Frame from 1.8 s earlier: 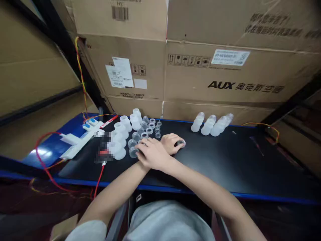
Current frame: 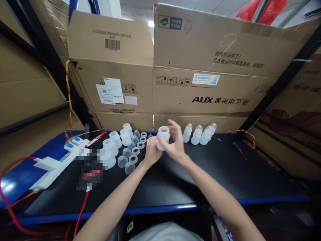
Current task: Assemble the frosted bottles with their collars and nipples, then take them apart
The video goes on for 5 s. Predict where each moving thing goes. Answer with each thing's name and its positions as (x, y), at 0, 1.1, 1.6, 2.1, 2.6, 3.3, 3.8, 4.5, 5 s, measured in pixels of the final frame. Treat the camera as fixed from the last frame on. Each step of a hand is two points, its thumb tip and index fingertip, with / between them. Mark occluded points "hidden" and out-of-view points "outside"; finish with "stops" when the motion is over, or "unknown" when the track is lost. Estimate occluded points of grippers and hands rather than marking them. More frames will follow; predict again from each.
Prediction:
frosted bottle: (162, 139) (173, 144) (173, 146) (174, 146) (172, 148) (174, 145) (174, 146) (171, 146) (166, 148)
frosted screw collar: hidden (167, 142) (167, 143) (167, 143) (167, 145) (168, 142) (167, 143) (164, 140) (162, 137)
clear nipple: hidden (163, 141) (163, 143) hidden hidden (164, 140) (163, 139) (160, 136) (160, 131)
right hand: (159, 137)/(165, 123) (168, 147)/(171, 137) (168, 148)/(169, 135) (166, 151)/(169, 135) (167, 155)/(166, 139) (167, 152)/(172, 134) (168, 153)/(171, 137) (165, 152)/(167, 147) (167, 144)/(165, 150)

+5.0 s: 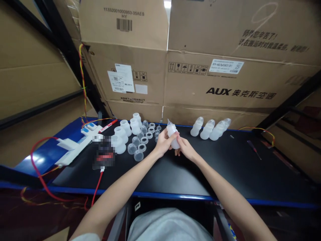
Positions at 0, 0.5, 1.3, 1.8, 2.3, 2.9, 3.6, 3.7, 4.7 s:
frosted bottle: (174, 140) (170, 137) (170, 136) (171, 140) (174, 140) (175, 139) (189, 135) (189, 134) (192, 131)
frosted screw collar: (171, 129) (176, 135) (176, 133) (178, 138) (179, 137) (181, 135) (189, 129) (189, 128) (193, 125)
clear nipple: (169, 123) (180, 133) (180, 131) (181, 137) hidden hidden hidden hidden hidden
clear dome cap: (138, 155) (137, 154) (187, 128) (182, 137) (183, 136) (183, 134) (190, 125) (190, 125) (194, 122)
left hand: (178, 133)/(175, 129) (173, 139)/(172, 131) (173, 137)/(172, 129) (177, 144)/(176, 134) (179, 142)/(177, 132) (179, 142)/(176, 131) (165, 143)/(169, 143) (169, 143)/(171, 143) (149, 135)/(149, 134)
right hand: (176, 136)/(173, 142) (135, 159)/(134, 152) (192, 126)/(194, 122) (185, 136)/(182, 132) (187, 134)/(184, 126) (179, 138)/(183, 127) (186, 132)/(191, 122) (187, 132)/(192, 123) (174, 147)/(174, 144)

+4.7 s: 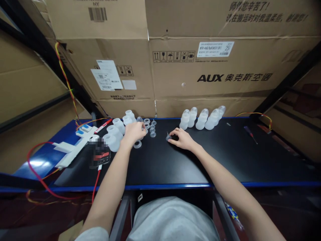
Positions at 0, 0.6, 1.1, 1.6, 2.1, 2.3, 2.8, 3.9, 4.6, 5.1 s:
frosted screw collar: hidden (146, 127) (168, 132) (172, 138) (172, 139) (173, 138) (174, 139) (171, 129) (171, 130) (174, 128)
clear nipple: (169, 137) (170, 134) (171, 132) (172, 137) (172, 139) (172, 138) (173, 139) (169, 130) (168, 130) (173, 124)
left hand: (144, 130)/(144, 129) (150, 128)/(149, 129) (168, 137)/(169, 127) (171, 143)/(174, 134) (171, 144)/(174, 135) (171, 143)/(174, 135) (174, 145)/(175, 135) (169, 129)/(168, 132) (165, 128)/(163, 135) (117, 135)/(105, 129)
right hand: (169, 140)/(169, 137) (170, 133)/(168, 133) (170, 134)/(172, 131) (169, 138)/(170, 134) (169, 138)/(169, 135) (168, 137)/(169, 135) (168, 139)/(169, 134) (170, 133)/(168, 127) (169, 132)/(169, 128) (173, 129)/(175, 124)

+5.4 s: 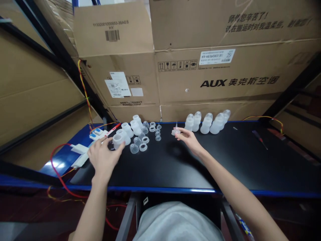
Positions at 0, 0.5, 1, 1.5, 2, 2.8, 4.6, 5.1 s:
frosted bottle: (119, 141) (169, 133) (168, 137) (168, 139) (174, 143) (172, 144) (169, 134) (166, 137)
frosted screw collar: (176, 133) (177, 128) (175, 132) (172, 130) (181, 139) (177, 136) hidden (175, 133)
clear nipple: (177, 128) (180, 127) (178, 130) (175, 126) (177, 128) (181, 133) hidden (179, 131)
clear dome cap: (134, 149) (134, 149) (134, 149) (134, 149) (134, 149) (134, 149) (154, 131) (180, 131)
left hand: (123, 142)/(115, 139) (173, 136)/(172, 127) (175, 140)/(175, 136) (174, 137)/(173, 132) (180, 147)/(181, 141) (176, 144)/(177, 140) (173, 137)/(171, 131) (175, 142)/(173, 133)
right hand: (175, 133)/(173, 129) (178, 132)/(177, 125) (174, 135)/(175, 130) (180, 132)/(180, 121) (178, 132)/(178, 120) (180, 141)/(175, 126) (157, 134)/(157, 127) (180, 134)/(180, 128)

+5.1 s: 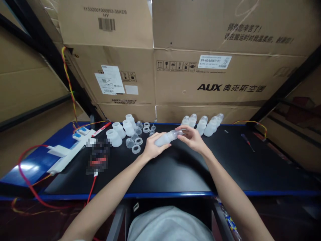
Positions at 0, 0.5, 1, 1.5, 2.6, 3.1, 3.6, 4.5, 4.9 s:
frosted bottle: (162, 140) (161, 148) (165, 142) (167, 142) (197, 136) (202, 133) stops
frosted screw collar: (171, 136) (169, 141) (172, 137) (167, 132) (200, 127) (205, 126) stops
clear dome cap: (177, 134) (173, 138) (175, 134) (167, 128) (202, 122) (207, 123) stops
clear nipple: (152, 139) (152, 139) (152, 139) (152, 139) (152, 139) (152, 139) (152, 139) (156, 136) (169, 135)
clear dome cap: (130, 143) (130, 143) (130, 143) (130, 143) (130, 143) (130, 143) (137, 136) (153, 144) (158, 140)
left hand: (171, 145)/(168, 135) (165, 143)/(170, 148) (170, 147)/(169, 137) (171, 143)/(168, 136) (150, 135)/(150, 130) (137, 137)/(134, 139) (140, 140)/(140, 138) (155, 141)/(152, 143) (159, 141)/(158, 136)
right hand: (177, 137)/(176, 131) (174, 140)/(171, 135) (171, 134)/(173, 133) (167, 138)/(167, 131) (197, 138)/(200, 135) (201, 137)/(206, 140) (190, 143)/(194, 146) (156, 138)/(156, 134) (170, 132)/(167, 131)

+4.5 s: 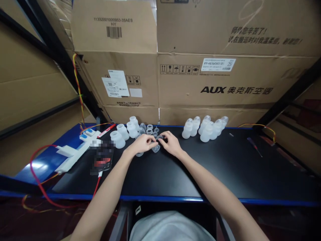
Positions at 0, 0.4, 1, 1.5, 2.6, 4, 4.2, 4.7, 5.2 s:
frosted bottle: (118, 140) (118, 140) (118, 140) (118, 140) (118, 140) (117, 132) (119, 131) (145, 143) (171, 153)
frosted screw collar: (144, 143) (144, 143) (144, 143) (143, 134) (168, 147) (169, 141) (168, 141) (173, 135) (182, 129)
clear nipple: (159, 139) (172, 138) (171, 139) (167, 143) (169, 146) (170, 140) (169, 141) (172, 137) (179, 131)
left hand: (158, 144)/(155, 146) (162, 144)/(161, 139) (144, 140)/(144, 138) (150, 134)/(148, 134) (170, 152)/(171, 143) (123, 124)/(121, 120) (122, 125)/(122, 122) (153, 138)/(155, 135) (179, 157)/(176, 145)
right hand: (159, 140)/(159, 137) (173, 135)/(171, 134) (170, 139)/(171, 139) (166, 143)/(166, 141) (166, 146)/(168, 141) (167, 144)/(170, 136) (167, 144)/(169, 137) (169, 138)/(173, 134) (176, 133)/(177, 130)

